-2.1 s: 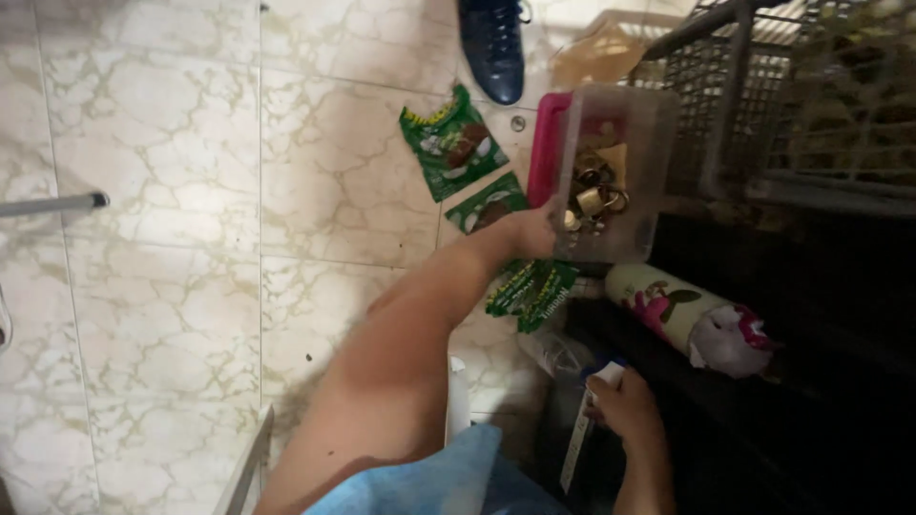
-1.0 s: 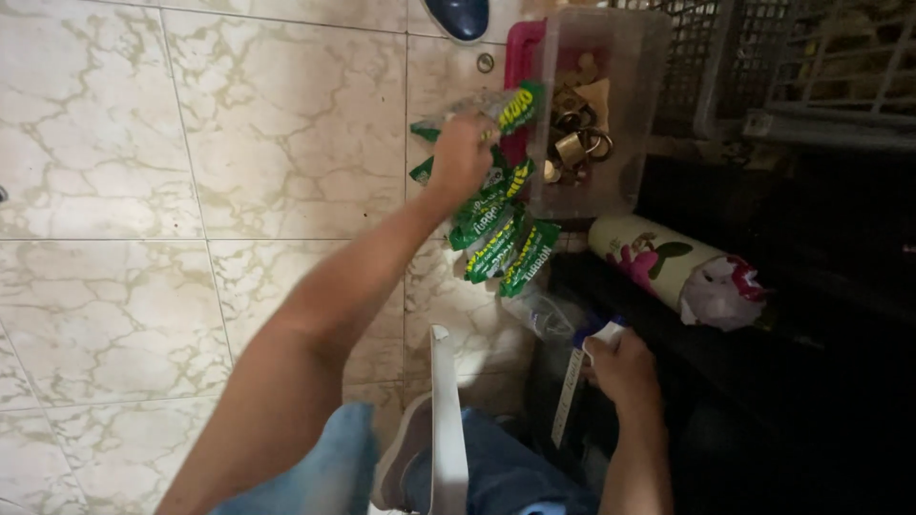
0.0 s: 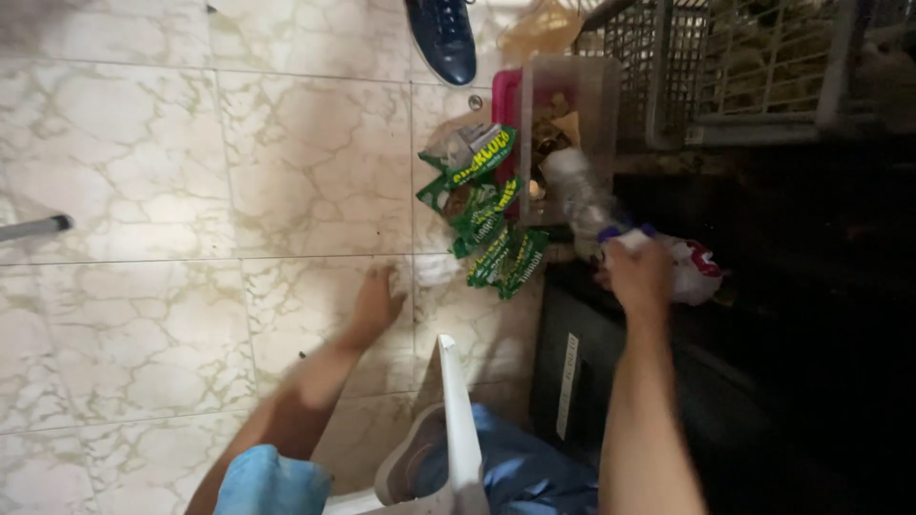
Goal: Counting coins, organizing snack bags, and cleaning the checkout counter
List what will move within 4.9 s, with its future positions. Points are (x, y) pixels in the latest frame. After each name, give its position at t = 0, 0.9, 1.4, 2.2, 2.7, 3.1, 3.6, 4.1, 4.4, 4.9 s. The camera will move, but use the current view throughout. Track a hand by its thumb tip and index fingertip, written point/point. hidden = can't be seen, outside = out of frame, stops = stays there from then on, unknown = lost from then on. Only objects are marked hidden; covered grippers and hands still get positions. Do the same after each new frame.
trigger spray bottle with blue and white head: (594, 212) (553, 205) stops
stack of clear plastic cups: hidden outside outside outside outside outside outside outside (462, 431) (677, 209)
left hand: (402, 291)/(390, 266) (457, 391)/(457, 361) outside outside outside outside outside outside (462, 412)/(471, 381) (425, 347)/(419, 314)
right hand: (608, 246)/(616, 249) outside outside outside outside outside outside outside (476, 457)/(507, 406) (664, 253)/(695, 243)

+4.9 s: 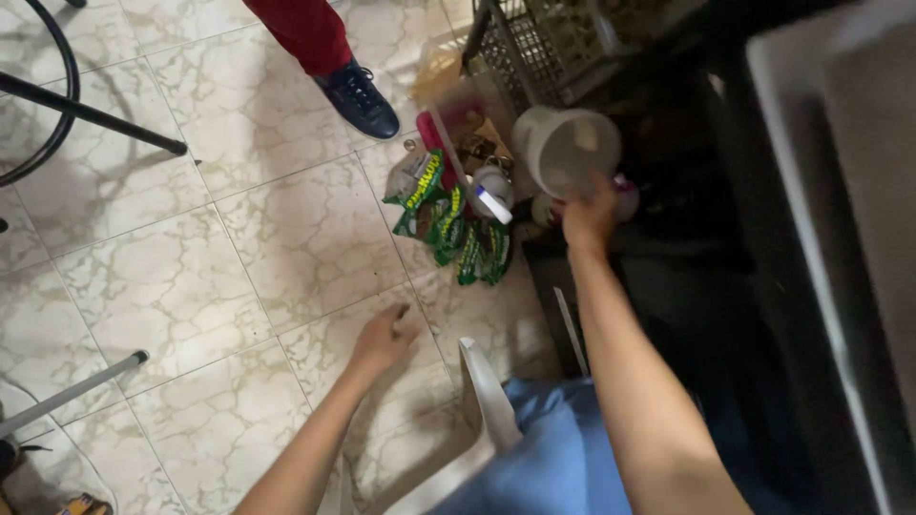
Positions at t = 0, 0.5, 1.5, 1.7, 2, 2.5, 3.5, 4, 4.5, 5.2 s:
stack of clear plastic cups: (568, 152) (553, 147) (572, 136) (573, 137) (610, 138) hidden hidden hidden hidden hidden
left hand: (419, 325)/(410, 305) (390, 364)/(383, 355) (393, 361)/(384, 356) (393, 365)/(382, 357) (409, 364)/(398, 346) outside outside outside outside outside
right hand: (573, 187)/(594, 170) (557, 183)/(564, 162) (550, 161)/(602, 150) (553, 168)/(607, 151) (542, 296)/(552, 271) outside outside outside outside outside

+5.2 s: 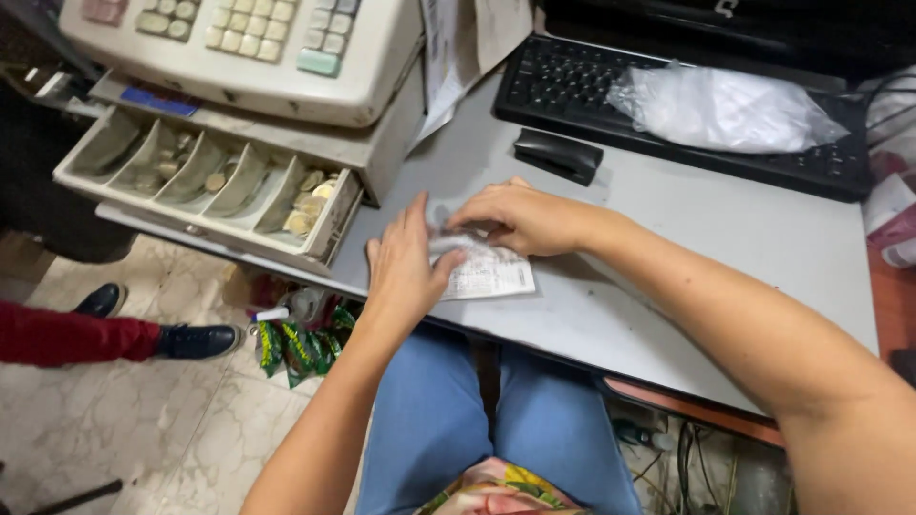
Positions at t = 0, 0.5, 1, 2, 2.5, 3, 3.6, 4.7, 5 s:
small paper receipt: (484, 266) (529, 294) (609, 67) (552, 81) stops
black stapler: (558, 154) (558, 154) (558, 154) (465, 110) (457, 117) stops
tall clear bottle with white spray cap: outside outside outside outside (705, 292) (678, 251) (637, 254) (858, 348) (663, 247)
left hand: (462, 257)/(429, 203) (513, 244)/(524, 230) (605, 74)/(615, 26) (524, 144)/(529, 115) (692, 280)/(751, 317) (508, 232)/(474, 188) (493, 264)/(487, 193) (499, 274)/(503, 205) (504, 287)/(491, 205)
right hand: (484, 244)/(452, 225) (582, 209)/(563, 192) outside outside (744, 201)/(762, 121) (644, 251)/(630, 203) (593, 210)/(582, 158) (777, 306)/(815, 259) (624, 226)/(611, 171)

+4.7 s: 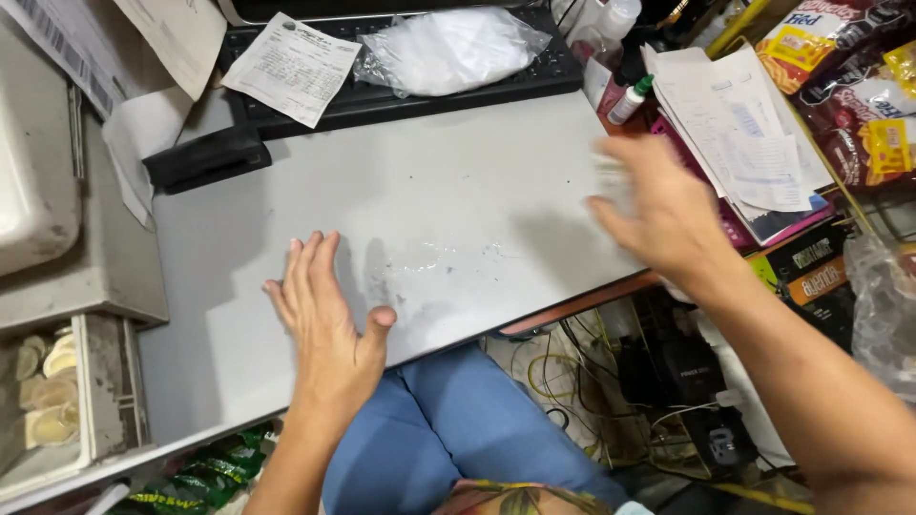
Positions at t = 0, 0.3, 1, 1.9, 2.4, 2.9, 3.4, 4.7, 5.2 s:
black stapler: (208, 159) (208, 159) (223, 152) (151, 197) (317, 202) (366, 196) (616, 231) hidden hidden
tall clear bottle with white spray cap: (651, 200) (500, 202) (719, 198) (626, 198) (697, 101) (706, 109) stops
black desk drawer: hidden hidden hidden hidden hidden (602, 310) (588, 306) (647, 342) (634, 361)
left hand: (382, 317)/(333, 237) (393, 323)/(319, 243) (248, 187)/(202, 136) (192, 207)/(158, 188) (382, 249)/(324, 175) (395, 245)/(394, 250) (648, 273)/(630, 223) (651, 309)/(651, 304) (666, 433)/(677, 425)
right hand: (595, 199)/(600, 151) (460, 198)/(423, 156) (621, 188)/(607, 162) (550, 187)/(516, 165) (682, 57)/(768, 18) (625, 317)/(621, 301) (615, 295)/(612, 296) (655, 408)/(642, 377) (668, 366)/(655, 351)

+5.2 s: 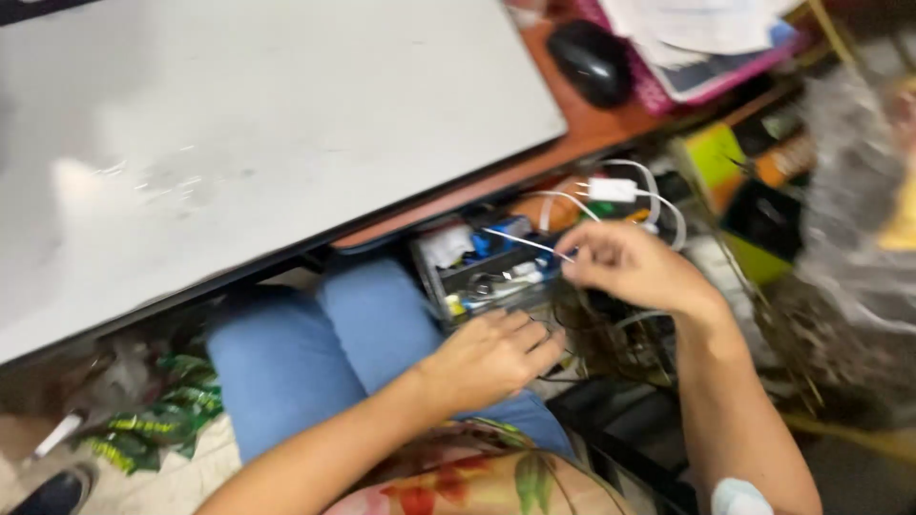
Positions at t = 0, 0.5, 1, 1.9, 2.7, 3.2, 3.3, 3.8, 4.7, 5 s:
black desk drawer: (522, 269) (534, 257) (521, 267) (498, 277) stops
white tissue: (447, 245) (468, 169) (508, 25) (193, 206) (214, 32) outside outside (409, 40) outside (93, 320)
left hand: (542, 347)/(554, 338) (463, 340)/(472, 331) (434, 329)/(442, 319) outside outside outside outside outside outside outside
right hand: (561, 272)/(550, 256) (449, 214)/(454, 220) (531, 103)/(531, 91) (214, 277)/(156, 199) (151, 116)/(162, 18) (309, 30)/outside (351, 32)/outside (363, 119)/(379, 29) outside (152, 427)/(46, 349)

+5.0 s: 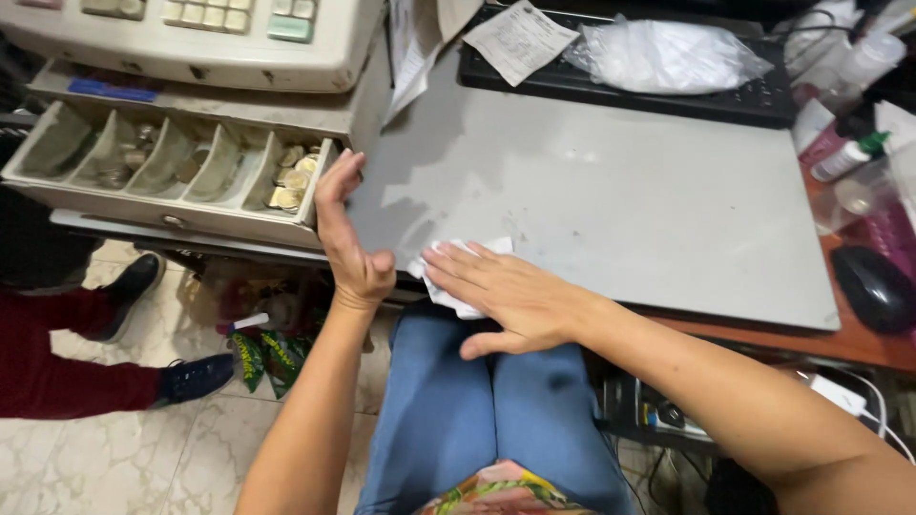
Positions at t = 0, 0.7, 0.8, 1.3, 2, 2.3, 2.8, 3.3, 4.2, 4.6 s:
white tissue: (461, 272) (560, 200) (542, 186) (383, 223) (381, 229) (381, 231) (748, 172) (529, 121) (522, 201) (800, 200)
beige cash register drawer: (183, 172) (183, 172) (183, 172) (183, 172) (177, 154) (305, 164) stops
left hand: (387, 281)/(351, 163) (405, 263)/(367, 165) (405, 278)/(363, 170) (372, 318)/(309, 202) (236, 168)/(218, 83) (185, 188)/(196, 88) (384, 281)/(331, 177) (452, 276)/(419, 193) (458, 298)/(418, 190) (459, 284)/(423, 192)
right hand: (463, 361)/(426, 273) (586, 181)/(581, 119) (541, 228)/(525, 169) (391, 302)/(363, 224) (252, 324)/(248, 269) (352, 326)/(355, 234) (667, 198)/(723, 151) (492, 164)/(500, 119) (500, 255)/(498, 187) (726, 222)/(764, 170)

